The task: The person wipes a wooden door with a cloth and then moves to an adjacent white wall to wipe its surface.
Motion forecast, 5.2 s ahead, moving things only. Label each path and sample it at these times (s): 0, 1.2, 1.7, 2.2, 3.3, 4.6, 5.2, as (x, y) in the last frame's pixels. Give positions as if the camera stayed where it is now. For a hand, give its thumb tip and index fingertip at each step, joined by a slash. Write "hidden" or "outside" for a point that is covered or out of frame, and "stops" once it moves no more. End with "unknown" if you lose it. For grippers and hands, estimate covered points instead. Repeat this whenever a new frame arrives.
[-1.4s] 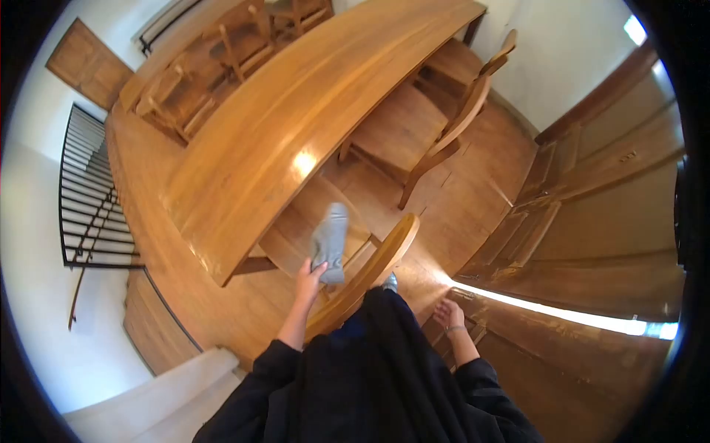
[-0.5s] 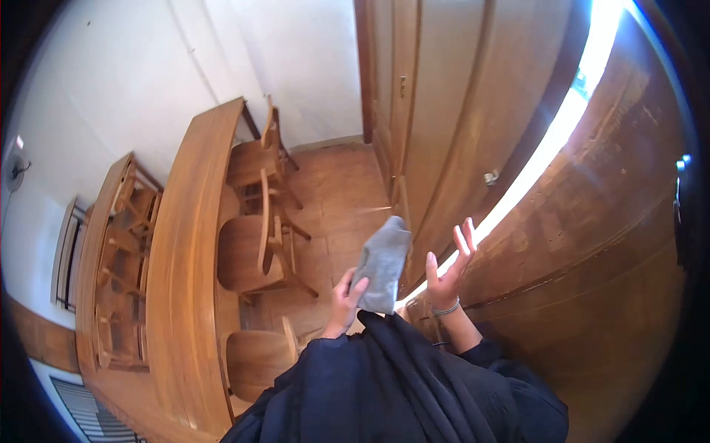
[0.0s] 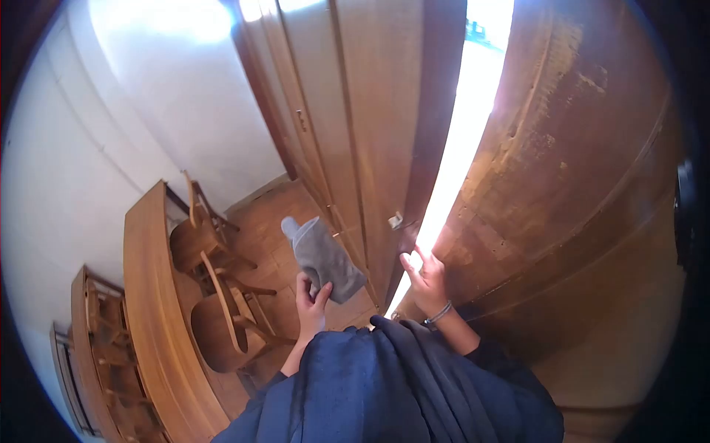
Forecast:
grey cloth: (324, 260) (308, 225) (277, 94) (334, 180) (349, 34) (298, 26) (369, 141)
wooden door leaf with small metal latch: (372, 155) (320, 118) (364, 125) (385, 123) (419, 151) (440, 86) (436, 78)
left hand: (330, 285)/(318, 272) (320, 233)/(307, 210) (280, 134)/(266, 113) (334, 193)/(330, 176) (349, 69)/(335, 37) (303, 42)/(293, 26) (361, 144)/(369, 145)
right hand: (401, 258)/(412, 243) (368, 275)/(365, 235) (361, 261)/(361, 229) (392, 258)/(399, 242) (406, 254)/(425, 240) (403, 230)/(425, 222) (402, 236)/(425, 247)

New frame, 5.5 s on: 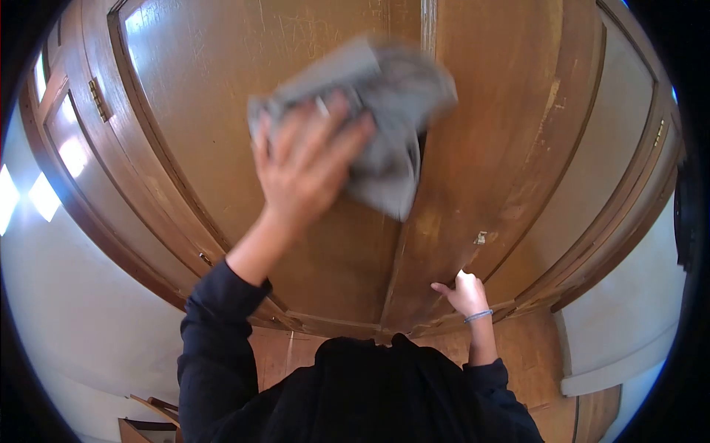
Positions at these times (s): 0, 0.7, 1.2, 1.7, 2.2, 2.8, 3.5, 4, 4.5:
grey cloth: (372, 116) (214, 201) (338, 257) (387, 248) (336, 164) outside (460, 78) outside hidden
wooden door leaf with small metal latch: (322, 205) (312, 162) (310, 168) (294, 165) (311, 194) (330, 168) (290, 113) (354, 245) (354, 245)
left hand: (335, 150)/(364, 121) (233, 218)/(211, 208) (341, 277)/(342, 258) (371, 267)/(389, 256) (335, 185)/(330, 162) (294, 5)/outside (459, 142)/(484, 140) unknown
right hand: (435, 286)/(449, 278) (432, 292)/(454, 294) (437, 287)/(450, 293) (434, 314)/(446, 287) (434, 330)/(437, 316) (430, 302)/(425, 280) (505, 60)/(520, 8) (591, 142)/(597, 94) (457, 384)/(461, 382)

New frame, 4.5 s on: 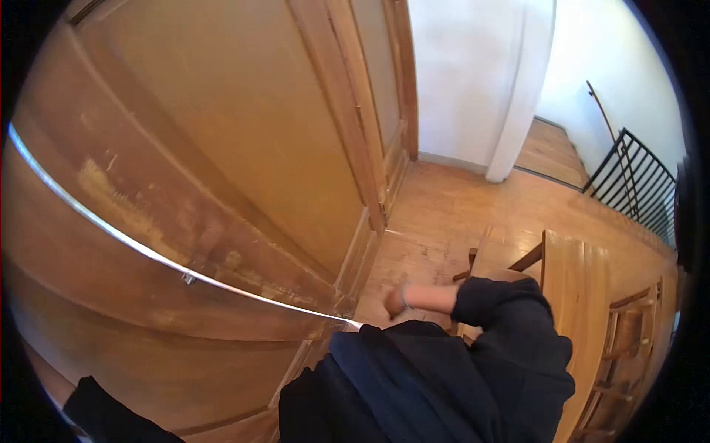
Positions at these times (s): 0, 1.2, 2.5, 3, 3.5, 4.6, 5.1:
right hand: (389, 321)/(394, 312) (430, 315)/(421, 315) (396, 315)/(397, 301) (400, 303)/(396, 289) (417, 304)/(401, 298) unknown

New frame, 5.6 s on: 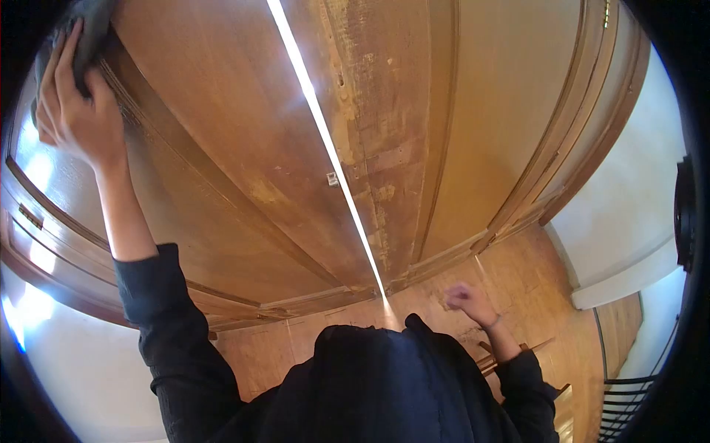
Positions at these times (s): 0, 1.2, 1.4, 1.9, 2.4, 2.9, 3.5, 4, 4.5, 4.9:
grey cloth: (80, 44) (195, 264) (185, 242) (267, 290) (275, 280) (305, 305) (278, 291) (348, 307) (352, 294) (352, 295)
wooden door leaf with small metal latch: (200, 205) (200, 205) (171, 195) (193, 230) (206, 233) (219, 255) (221, 260) (221, 260) (221, 260) (236, 207)
left hand: (81, 67)/(82, 31) (230, 275)/(203, 269) (227, 264)/(199, 255) (308, 296)/(284, 296) (329, 293)/(310, 291) (329, 311)/(311, 308) (315, 304)/(294, 297) (354, 311)/(343, 307) (343, 298)/(331, 301) (341, 299)/(339, 301)
right hand: (449, 300)/(448, 293) (363, 247)/(356, 227) (362, 240)/(360, 220) (366, 266)/(358, 248) (366, 263)/(352, 248) (361, 266)/(350, 256) (366, 253)/(372, 232) (372, 271)/(375, 274) (378, 264)/(381, 269) (368, 251)/(363, 258)

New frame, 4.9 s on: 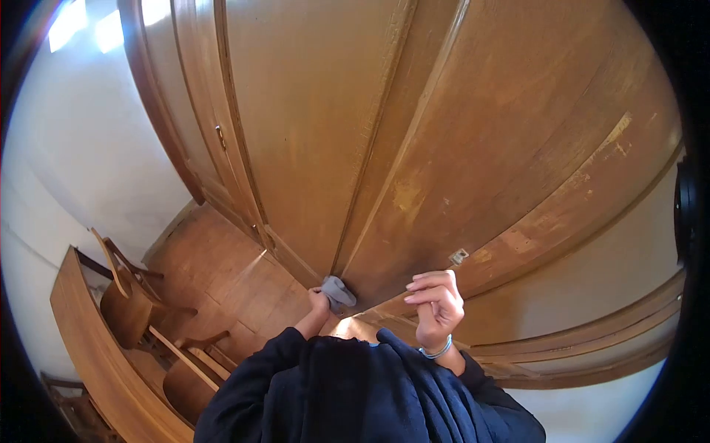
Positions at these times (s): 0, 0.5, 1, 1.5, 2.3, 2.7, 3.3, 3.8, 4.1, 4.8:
grey cloth: (337, 293) (287, 188) (295, 275) (388, 87) (247, 123) (210, 126) (120, 139) (105, 66) stops
wooden door leaf with small metal latch: (338, 144) (356, 122) (377, 90) (377, 90) (377, 90) (377, 90) (377, 90) hidden hidden hidden
left hand: (326, 288)/(323, 287) (266, 180)/(263, 174) (294, 265)/(303, 252) (201, 229)/(210, 213) (223, 136)/(229, 118) (192, 142)/(192, 125) (119, 151)/(123, 146) (94, 155)/(96, 152) (93, 145)/(95, 143) (98, 112)/(99, 108)
right hand: (418, 297)/(412, 299) (378, 282)/(373, 274) (296, 266)/(306, 260) (348, 136)/(381, 114) (232, 157)/(243, 142) (201, 153)/(208, 137) (117, 152)/(123, 129) (103, 75)/(112, 60) (105, 76)/(105, 60) (105, 73)/(99, 69)

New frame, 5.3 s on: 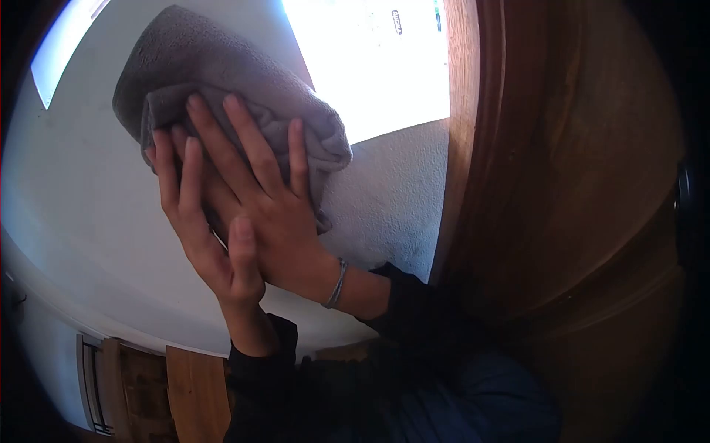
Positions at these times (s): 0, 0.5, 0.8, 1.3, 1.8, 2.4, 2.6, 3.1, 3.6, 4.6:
grey cloth: (227, 105) (226, 138) (286, 201) (398, 178) (366, 191) (166, 77) (177, 86) (201, 118) (112, 94) (49, 233)
left hand: (239, 216)/(187, 142) (264, 238)/(217, 174) (324, 266)/(297, 223) (402, 265)/(411, 213) (373, 266)/(382, 222) (181, 162)/(164, 94) (197, 175)/(168, 105) (248, 200)/(212, 139) (109, 148)/(89, 96) (58, 256)/(44, 237)
right hand: (199, 205)/(181, 149) (224, 234)/(197, 178) unknown

